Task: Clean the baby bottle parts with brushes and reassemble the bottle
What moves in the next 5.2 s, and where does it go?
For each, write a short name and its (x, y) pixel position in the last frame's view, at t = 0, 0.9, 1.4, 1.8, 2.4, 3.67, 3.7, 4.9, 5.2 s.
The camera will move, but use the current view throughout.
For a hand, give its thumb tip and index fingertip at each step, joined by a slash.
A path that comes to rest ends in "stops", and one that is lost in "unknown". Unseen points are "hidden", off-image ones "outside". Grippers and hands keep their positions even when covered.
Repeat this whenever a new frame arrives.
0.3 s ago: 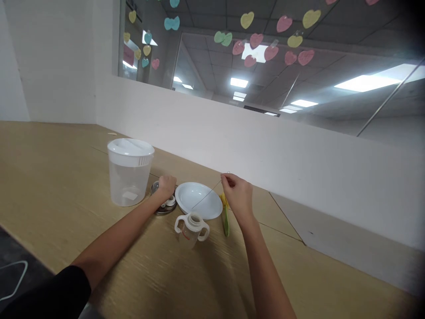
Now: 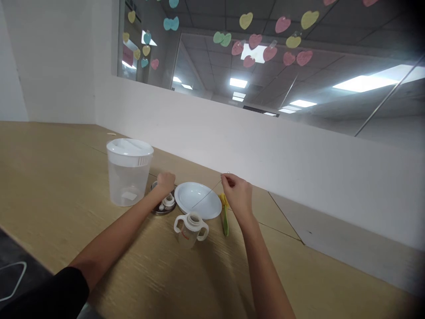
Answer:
thin wire straw brush: (209, 193) (218, 186) (206, 187) (205, 190) (252, 168) (242, 166) (242, 167) (229, 176) (236, 172)
weighted straw with clear disc: hidden (189, 177) (193, 177) (196, 182) (202, 184) (206, 185) stops
left hand: (174, 185)/(171, 181) (189, 171)/(196, 159) (195, 173)/(198, 165) (201, 180)/(203, 159) (206, 184)/(204, 174) (210, 187)/(209, 182) stops
right hand: (224, 176)/(219, 178) (224, 175)/(225, 170) (210, 186)/(205, 184) (211, 188)/(207, 191) (245, 166)/(234, 160) (226, 170)/(219, 170) (225, 171)/(219, 171) (214, 179)/(209, 179) (231, 169)/(220, 177)

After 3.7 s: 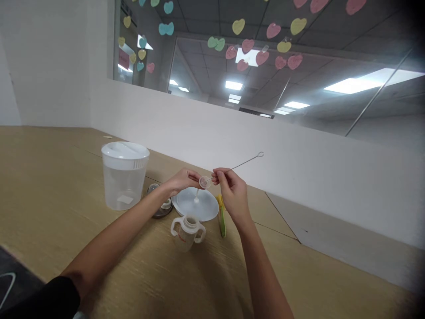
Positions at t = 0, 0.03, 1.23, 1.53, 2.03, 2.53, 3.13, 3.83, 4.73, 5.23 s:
thin wire straw brush: (236, 167) (236, 167) (224, 176) (230, 172) (217, 176) (219, 180) (222, 176) (218, 177) (220, 184) (218, 177)
right hand: (220, 171)/(214, 171) (220, 172)/(214, 172) (210, 180)/(204, 180) (225, 170)/(215, 178) (215, 174)/(209, 181) (231, 172)/(222, 174) (228, 171)/(223, 177) (234, 171)/(230, 177) (225, 175)/(218, 181) (226, 172)/(219, 177)

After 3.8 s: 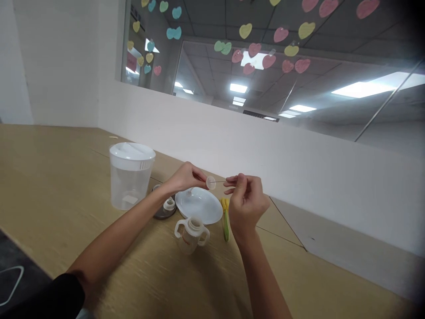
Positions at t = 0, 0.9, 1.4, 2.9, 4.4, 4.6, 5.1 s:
thin wire straw brush: (224, 182) (226, 188) (224, 181) (210, 198) hidden hidden hidden
weighted straw with clear disc: (209, 185) (214, 188) (210, 186) (197, 208) (221, 196) (221, 204) (212, 205)
left hand: (209, 188)/(210, 184) (218, 190)/(215, 186) (215, 186)/(213, 184) (193, 206)/(198, 207) (215, 217)/(219, 206) (196, 235)/(213, 220) (200, 233)/(209, 229)
right hand: (242, 176)/(236, 181) (231, 179)/(224, 185) (232, 177)/(225, 181) (223, 188)/(219, 194) (222, 189)/(222, 185) (223, 191)/(224, 187) (216, 194)/(214, 191)

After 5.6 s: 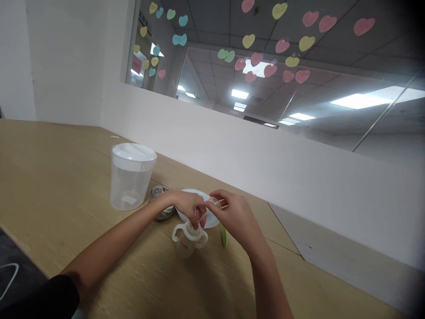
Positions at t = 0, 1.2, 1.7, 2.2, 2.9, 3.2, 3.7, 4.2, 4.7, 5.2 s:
weighted straw with clear disc: (207, 209) (193, 227) stops
white collar with nipple: (168, 207) (168, 207) (168, 207) (168, 207) (168, 207) (168, 207) (165, 201) (205, 196) (211, 190) (212, 194)
left hand: (198, 229)/(202, 228) (162, 199)/(167, 189) (166, 193)/(165, 188) (169, 194)/(166, 189) (168, 206)/(167, 202) (168, 206)/(170, 203) (168, 199)/(168, 195) (186, 194)/(192, 197) (205, 179)/(209, 184) (201, 188)/(210, 191)
right hand: (209, 201)/(208, 199) (194, 221)/(197, 214) (202, 217)/(203, 210) (202, 217)/(203, 210) (202, 217)/(203, 209) (203, 217)/(203, 209) (204, 217)/(204, 209) (198, 202)/(206, 179) (202, 192)/(209, 180) (203, 192)/(208, 185)

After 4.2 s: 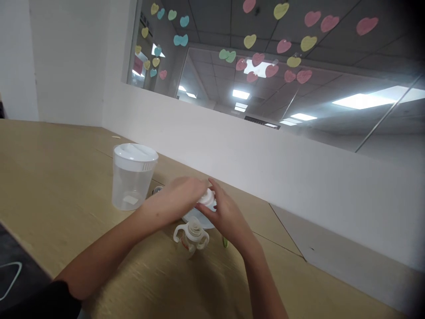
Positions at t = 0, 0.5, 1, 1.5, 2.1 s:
white collar with nipple: (207, 197) (214, 191) (214, 195) (201, 206) (197, 228)
left hand: (188, 195)/(194, 198) (207, 180)/(211, 184) (202, 189)/(212, 192) (191, 218)/(193, 197) (190, 240)/(193, 219)
right hand: (200, 203)/(207, 179) (203, 193)/(211, 181) (204, 193)/(209, 185) (193, 209)/(197, 203) (191, 235)/(202, 223)

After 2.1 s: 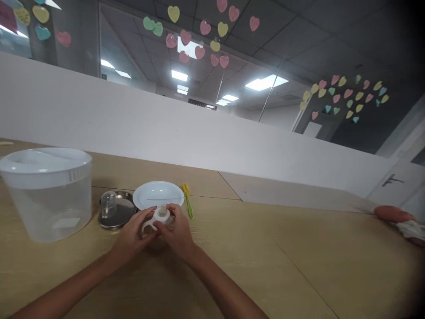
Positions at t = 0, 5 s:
baby bottle with handles: (158, 233) (157, 224)
right hand: (157, 223)/(165, 208) (195, 167)/(182, 165)

